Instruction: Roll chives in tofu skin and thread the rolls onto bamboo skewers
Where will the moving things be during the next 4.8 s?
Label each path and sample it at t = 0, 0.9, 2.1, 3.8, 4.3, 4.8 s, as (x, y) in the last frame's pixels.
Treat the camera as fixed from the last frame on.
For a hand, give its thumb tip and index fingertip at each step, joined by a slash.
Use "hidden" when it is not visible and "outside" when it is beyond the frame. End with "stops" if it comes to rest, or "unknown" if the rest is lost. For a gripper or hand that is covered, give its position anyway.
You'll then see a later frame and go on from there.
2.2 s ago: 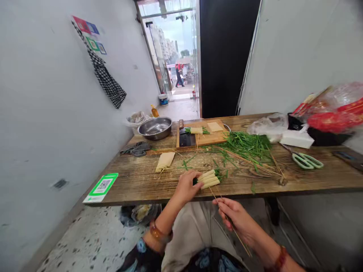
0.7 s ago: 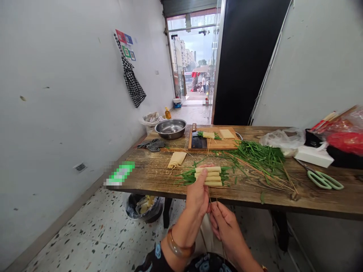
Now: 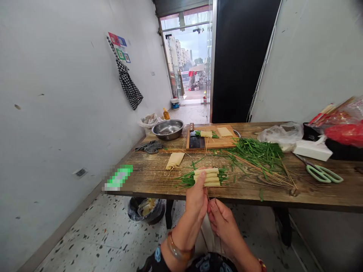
skewered tofu skin chive rolls: (206, 178) (211, 183) (206, 165) (206, 132) stops
bamboo skewer: (218, 216) (219, 219) (208, 184) (207, 142) stops
left hand: (205, 171)/(204, 167) (207, 176)/(212, 177) (196, 164)/(200, 162) (192, 170)/(193, 168) (175, 163)/(178, 160) (174, 159)/(173, 162)
right hand: (210, 202)/(212, 216) (215, 199)/(211, 213) (211, 189)/(209, 194) unknown

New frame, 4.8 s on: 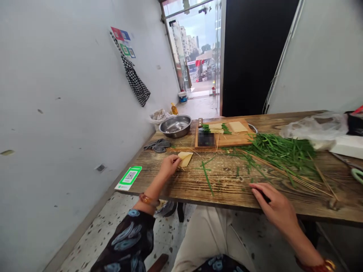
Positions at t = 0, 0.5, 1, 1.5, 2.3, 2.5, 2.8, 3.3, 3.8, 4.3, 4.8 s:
single tofu skin sheet: (183, 158) (196, 149) (229, 172) (229, 169) (229, 169) (229, 169) (230, 169) (231, 169) (230, 168) (231, 169) (232, 171)
large bunch of chives: (288, 148) (288, 148) (288, 148) (288, 148) (288, 142) (294, 134) (301, 136) (303, 136) (298, 138) (306, 125) (304, 145)
left hand: (181, 159)/(180, 163) (197, 149)/(196, 152) (232, 190)/(232, 181) (234, 186)/(232, 179) (233, 184)/(232, 178) stops
right hand: (254, 191)/(249, 186) (255, 187)/(248, 184) (258, 183)/(251, 180) (259, 145)/(263, 141) (310, 150)/(310, 154) (318, 142)/(316, 146) (327, 145)/(324, 149) (276, 147)/(283, 147) (317, 139)/(315, 140) (331, 134)/(324, 136) (336, 153)/(325, 154)

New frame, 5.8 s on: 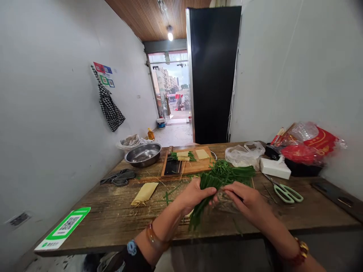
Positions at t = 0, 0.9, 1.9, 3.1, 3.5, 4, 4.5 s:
single tofu skin sheet: (189, 212) (189, 212) (189, 212) (195, 198) (188, 202) (180, 205) (175, 208)
bunch of cut chives: (205, 193) (204, 205) (192, 190) (217, 185) stops
left hand: (219, 191)/(217, 196) (220, 198)/(212, 204) (206, 187)/(200, 193) (196, 197)/(197, 190) (193, 221)/(197, 215) (193, 222)/(195, 218) (193, 223)/(194, 220)
right hand: (228, 193)/(221, 194) (229, 203)/(219, 200) (242, 188)/(236, 180) (241, 181)/(238, 178) (226, 195)/(226, 193) (226, 196)/(226, 194) (226, 188)/(229, 191)

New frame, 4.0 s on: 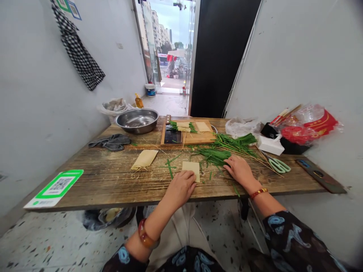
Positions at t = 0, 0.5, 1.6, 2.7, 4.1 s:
single tofu skin sheet: (191, 171) (186, 173) (189, 182) (189, 182) (192, 172)
small handful of chives: hidden (224, 157) (193, 162) (195, 167) (192, 178)
left hand: (195, 185)/(197, 181) (195, 185)/(196, 184) (195, 174)/(191, 177) (199, 173)/(198, 178) (188, 177)/(191, 179)
right hand: (225, 165)/(224, 164) (227, 158)/(229, 161) (207, 168)/(198, 158) (198, 170)/(192, 165) (198, 177)/(194, 179)

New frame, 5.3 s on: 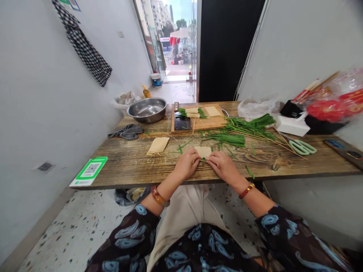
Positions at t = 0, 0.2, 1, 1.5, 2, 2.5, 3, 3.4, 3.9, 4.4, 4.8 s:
small handful of chives: (204, 159) (203, 159) hidden hidden (211, 158) hidden hidden hidden hidden (211, 152) (194, 155)
left hand: (199, 159)/(202, 161) (199, 158)/(201, 160) (200, 159)/(202, 160) (202, 159)/(203, 161) (204, 159)/(201, 162) (203, 159)/(203, 159) (203, 158)/(202, 160) (202, 156)/(202, 158) (202, 154)/(201, 157) (204, 154)/(201, 159) (190, 155)/(190, 158)
right hand: (208, 161)/(206, 163) (208, 159)/(206, 163) (209, 157)/(206, 159) (208, 156)/(205, 157) (231, 150)/(224, 148) (209, 158)/(207, 159) (208, 158)/(207, 158) (208, 155)/(206, 156) (207, 153)/(208, 155) (213, 147)/(209, 148) (207, 156)/(205, 156)

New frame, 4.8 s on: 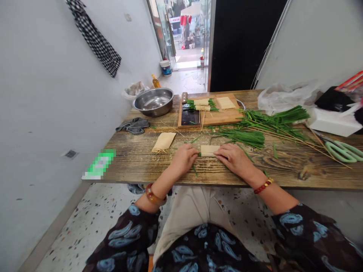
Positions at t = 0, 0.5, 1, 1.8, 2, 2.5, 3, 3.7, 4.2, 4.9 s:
left hand: (197, 154)/(197, 157) (208, 158)/(208, 154) (210, 153)/(209, 155) (211, 151)/(209, 153) (211, 150)/(208, 153) (210, 148)/(207, 151) (210, 146)/(208, 149) (210, 147)/(210, 146) (212, 149)/(209, 149) (211, 150)/(213, 149)
right hand: (216, 156)/(214, 156) (216, 156)/(215, 156) (216, 154)/(214, 154) (216, 151)/(216, 151) stops

